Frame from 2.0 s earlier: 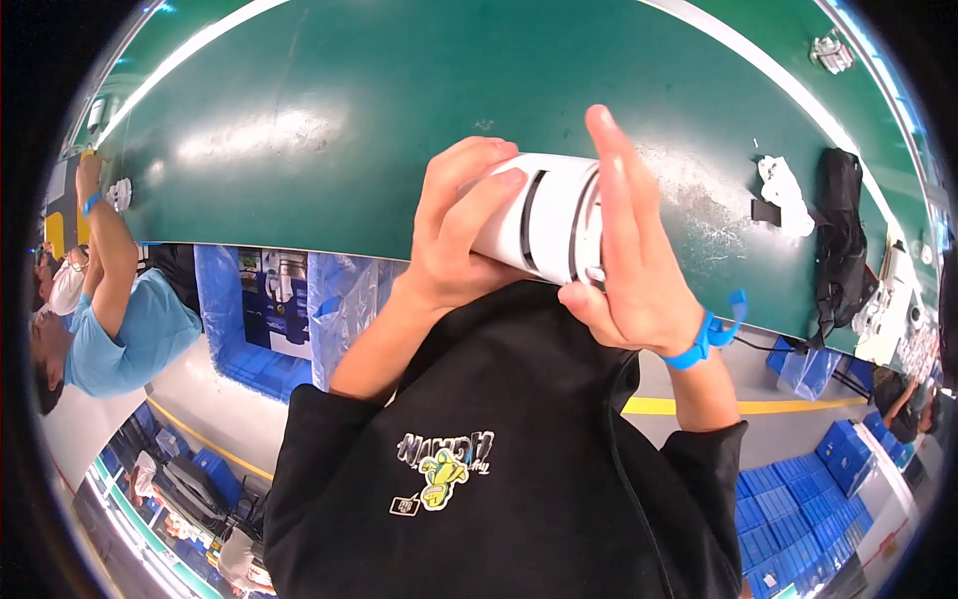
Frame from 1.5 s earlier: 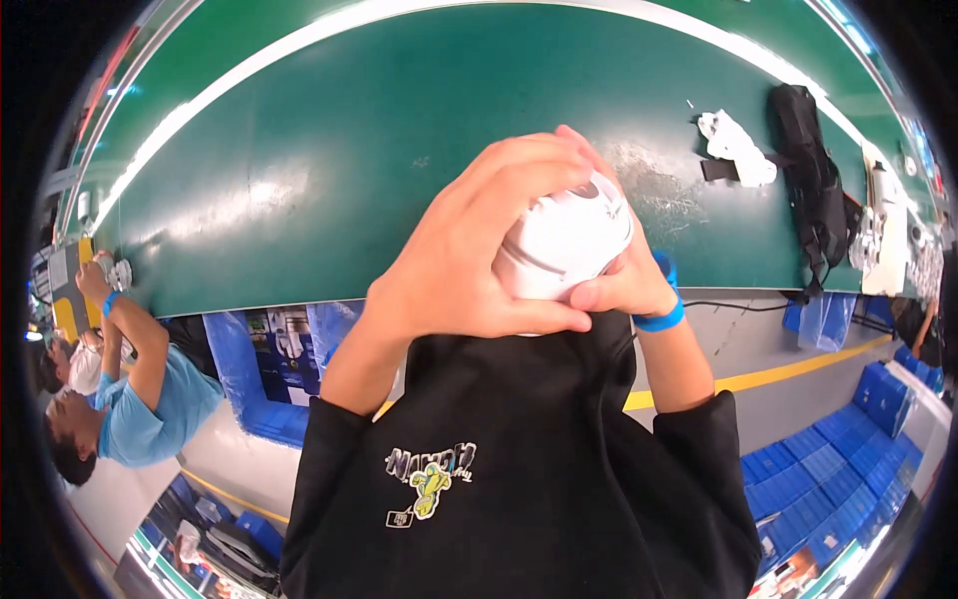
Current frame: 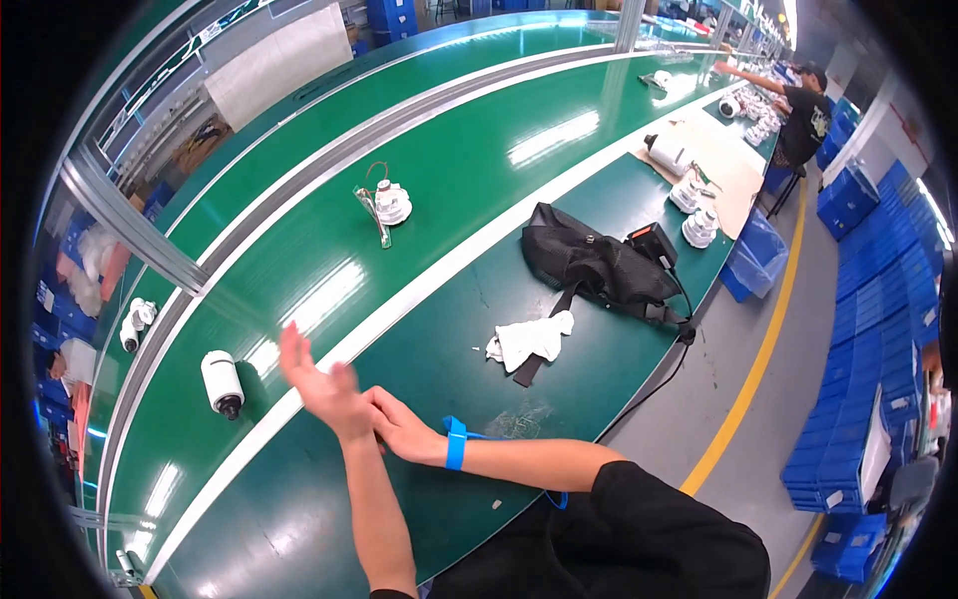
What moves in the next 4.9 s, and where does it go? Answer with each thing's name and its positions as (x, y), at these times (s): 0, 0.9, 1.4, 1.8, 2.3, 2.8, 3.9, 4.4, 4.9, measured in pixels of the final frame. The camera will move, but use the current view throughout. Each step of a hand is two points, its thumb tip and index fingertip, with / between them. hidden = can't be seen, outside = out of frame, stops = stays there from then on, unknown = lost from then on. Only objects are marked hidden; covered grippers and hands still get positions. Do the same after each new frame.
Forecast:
left hand: (323, 356)/(289, 327) (221, 526)/(163, 444) (213, 533)/(169, 436) (200, 495)/(186, 408) (204, 498)/(181, 409) (217, 512)/(186, 418) outside outside outside
right hand: (360, 407)/(358, 411) (294, 446)/(297, 444) (309, 469)/(306, 464) (316, 490)/(298, 447) (320, 492)/(304, 457) (331, 493)/(298, 452) (370, 422)/(366, 421) (370, 424)/(366, 422) (444, 560)/(375, 511)

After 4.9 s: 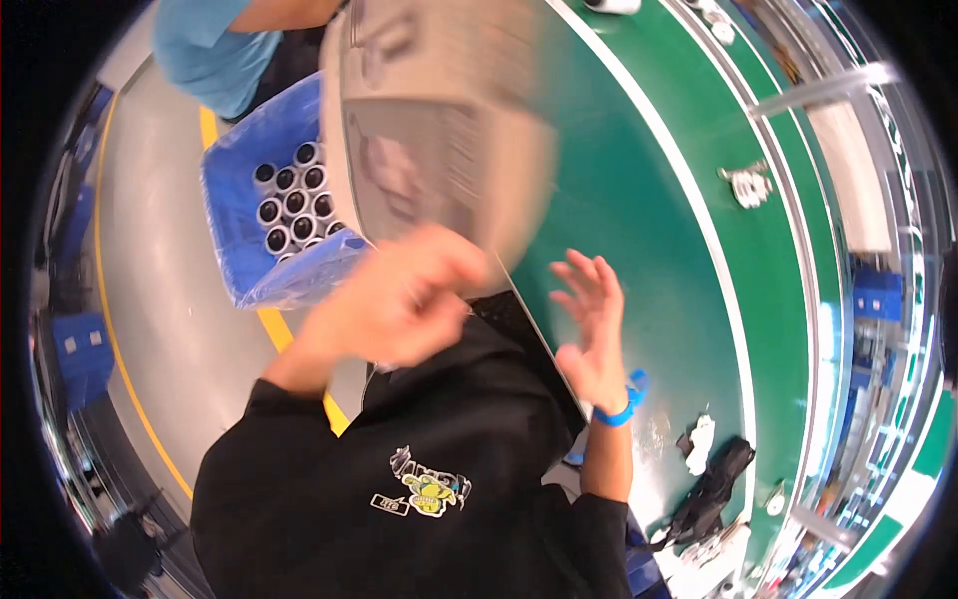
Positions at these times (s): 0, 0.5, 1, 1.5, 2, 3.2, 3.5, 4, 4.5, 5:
flattened blue Oster box sheet: (434, 127) (612, 315) (659, 343) (608, 321) (605, 294) (621, 292) stops
white cylindrical housing with black cap: hidden hidden hidden hidden hidden hidden hidden (338, 141) (630, 310) (694, 336)
left hand: (443, 303)/(468, 280) (525, 377)/(592, 331) (647, 248)/(686, 242) (660, 259)/(679, 226) (674, 246)/(683, 233) (420, 192)/(427, 176) (415, 214)/(426, 198) (349, 156)/(351, 143) (605, 315)/(647, 279) (887, 272)/(889, 255)
right hand: (556, 358)/(600, 255) (671, 439)/(675, 422) (702, 520)/(739, 443) (700, 418)/(713, 409) (654, 351)/(685, 332) (659, 360)/(681, 341) (653, 357)/(679, 339) (646, 353)/(672, 339) (629, 376)/(660, 357) (757, 369)/(781, 367)

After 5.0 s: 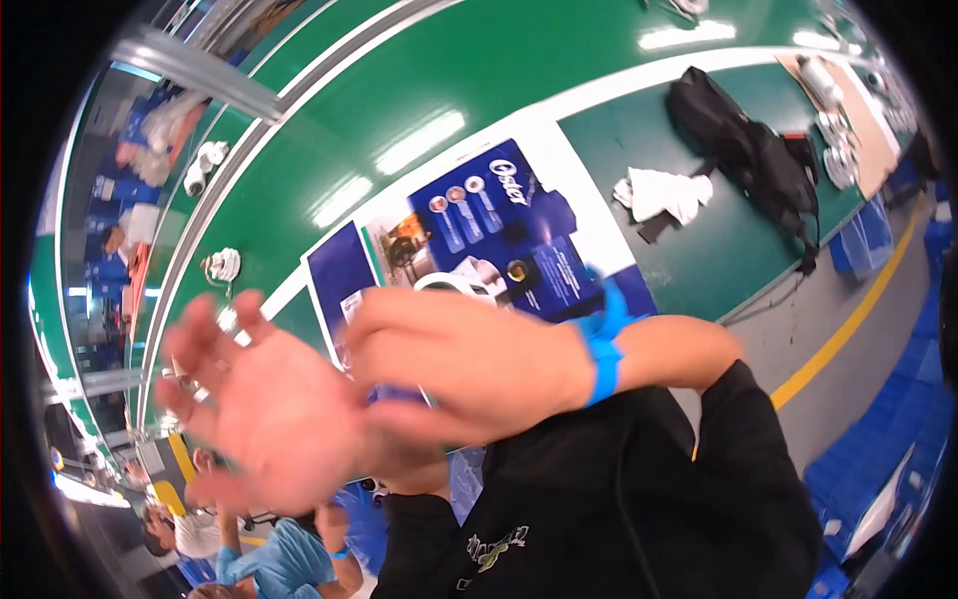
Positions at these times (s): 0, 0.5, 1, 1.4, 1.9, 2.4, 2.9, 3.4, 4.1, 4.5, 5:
white cylindrical housing with black cap: (454, 291) (454, 291) (454, 291) (454, 291) (454, 291) (454, 291) (454, 291) (454, 291) (454, 291) (456, 302) (460, 315)
left hand: (197, 513)/(151, 379) (217, 395)/(200, 322) (217, 398)/(191, 320) (218, 406)/(193, 321) (240, 482)/(198, 417) (547, 325)/(453, 237) (398, 342)/(357, 233) (342, 446)/(315, 326) (335, 480)/(311, 326) (251, 459)/(205, 393) (459, 342)/(453, 290)
right hand: (382, 413)/(365, 387) (354, 424)/(331, 358) (360, 415)/(333, 363) (363, 411)/(318, 359) (357, 398)/(352, 342) (448, 113)/(450, 92) (435, 184)/(449, 147) (400, 246)/(432, 200) (467, 340)/(485, 284) (418, 373)/(410, 364) (555, 28)/(571, 2)

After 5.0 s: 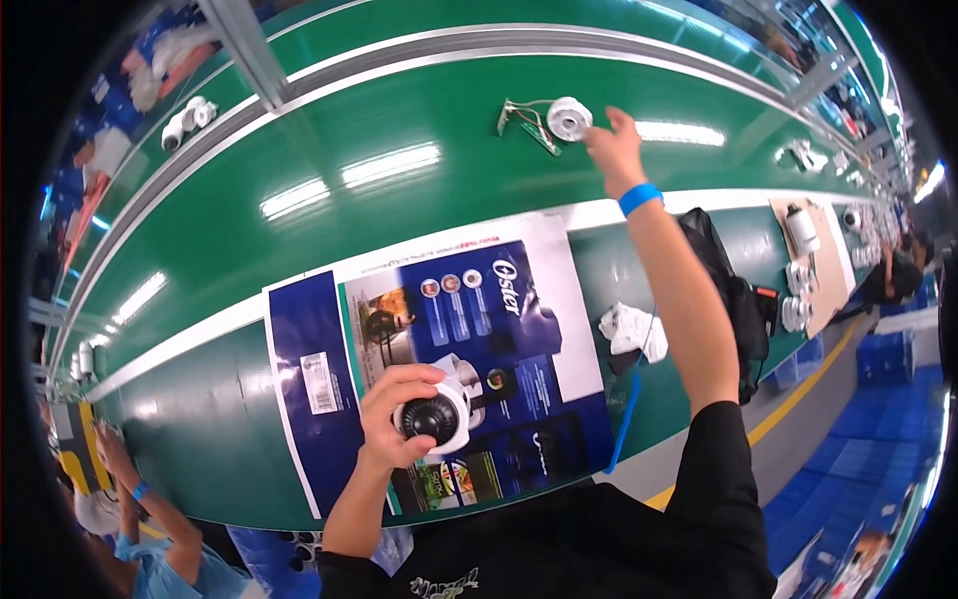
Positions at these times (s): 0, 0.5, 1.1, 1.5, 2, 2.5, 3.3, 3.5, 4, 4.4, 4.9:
white cylindrical housing with black cap: (434, 415) (447, 418) (342, 397) (352, 405) (359, 399) (344, 433) (395, 409) (407, 409) (422, 418) (432, 431) (426, 428)
white plastic core with wired circuit boards: (567, 118) (548, 126) (557, 324) (522, 366) (529, 365) (515, 369) (532, 372) (535, 380) (528, 418) (486, 463) (481, 463)
left hand: (435, 445)/(430, 387) (450, 457)/(448, 390) (332, 423)/(304, 371) (355, 440)/(319, 378) (389, 428)/(322, 382) (362, 452)/(293, 409) (445, 453)/(358, 398) (449, 450)/(362, 398) (466, 458)/(376, 409) (459, 448)/(393, 410) (443, 438)/(381, 419)
right hand: (586, 135)/(608, 112) (538, 96)/(561, 112) (556, 319)/(568, 256) (500, 353)/(490, 324) (482, 338)/(458, 318) (545, 380)/(538, 358) (545, 418)/(533, 388) (561, 399)/(552, 370) (545, 381)/(546, 348) (515, 489)/(515, 494) (496, 458)/(508, 422)

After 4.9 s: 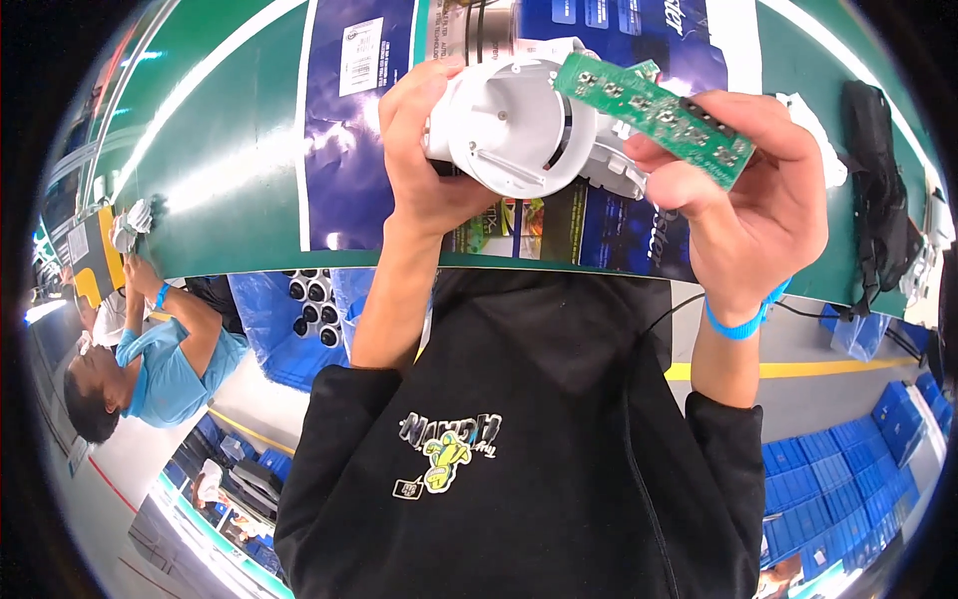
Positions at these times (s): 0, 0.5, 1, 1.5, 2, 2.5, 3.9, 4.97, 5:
white cylindrical housing with black cap: (509, 126) (483, 107) (451, 80) (440, 37) (508, 40) (450, 38) (491, 66) (485, 89) (483, 88)
white plastic core with wired circuit boards: (617, 157) (597, 149) (584, 143) (580, 135) (578, 129) (553, 105) (634, 52) (615, 43) (612, 42)
left hand: (530, 149)/(448, 64) (514, 136)/(418, 61) (475, 128)/(411, 21) (458, 68)/outside (497, 88)/outside (446, 82)/outside (488, 126)/(490, 8) (474, 144)/(480, 27) (474, 144)/(482, 27)
right hand: (650, 154)/(703, 93) (623, 55)/(632, 48) (593, 41)/(605, 38) (587, 23)/(624, 30) (632, 22)/(614, 15) (575, 23)/(552, 23) (588, 128)/(557, 142) (566, 167)/(572, 140) (564, 165)/(576, 138)

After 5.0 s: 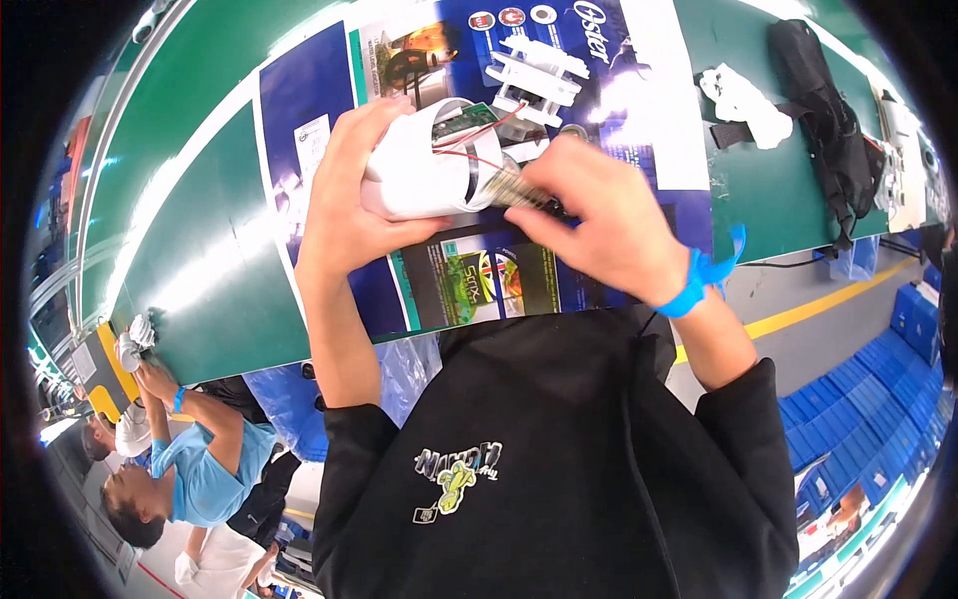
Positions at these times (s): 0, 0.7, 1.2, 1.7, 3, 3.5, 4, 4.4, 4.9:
white cylindrical housing with black cap: (430, 160) (405, 170) (414, 177) (415, 178) (450, 176) (454, 159) (449, 150) (471, 154) (447, 131)
white plastic core with wired circuit boards: (534, 81) (527, 83) (523, 87) (523, 89) (517, 81) (508, 74) (559, 106) (559, 75) (528, 106)
left hand: (437, 212)/(411, 104) (420, 225)/(385, 113) (423, 221)/(395, 119) (423, 219)/(399, 117) (445, 208)/(433, 111) (456, 203)/(433, 100) (452, 199)/(424, 88) (477, 192)/(442, 93) (478, 161)/(400, 100)
right hand: (523, 213)/(527, 187) (475, 206)/(513, 162) (465, 236)/(510, 212) (463, 229)/(510, 202) (530, 103)/(467, 55) (498, 112)/(454, 69) (594, 138)/(522, 72) (609, 115)/(522, 39) (493, 73)/(538, 64)

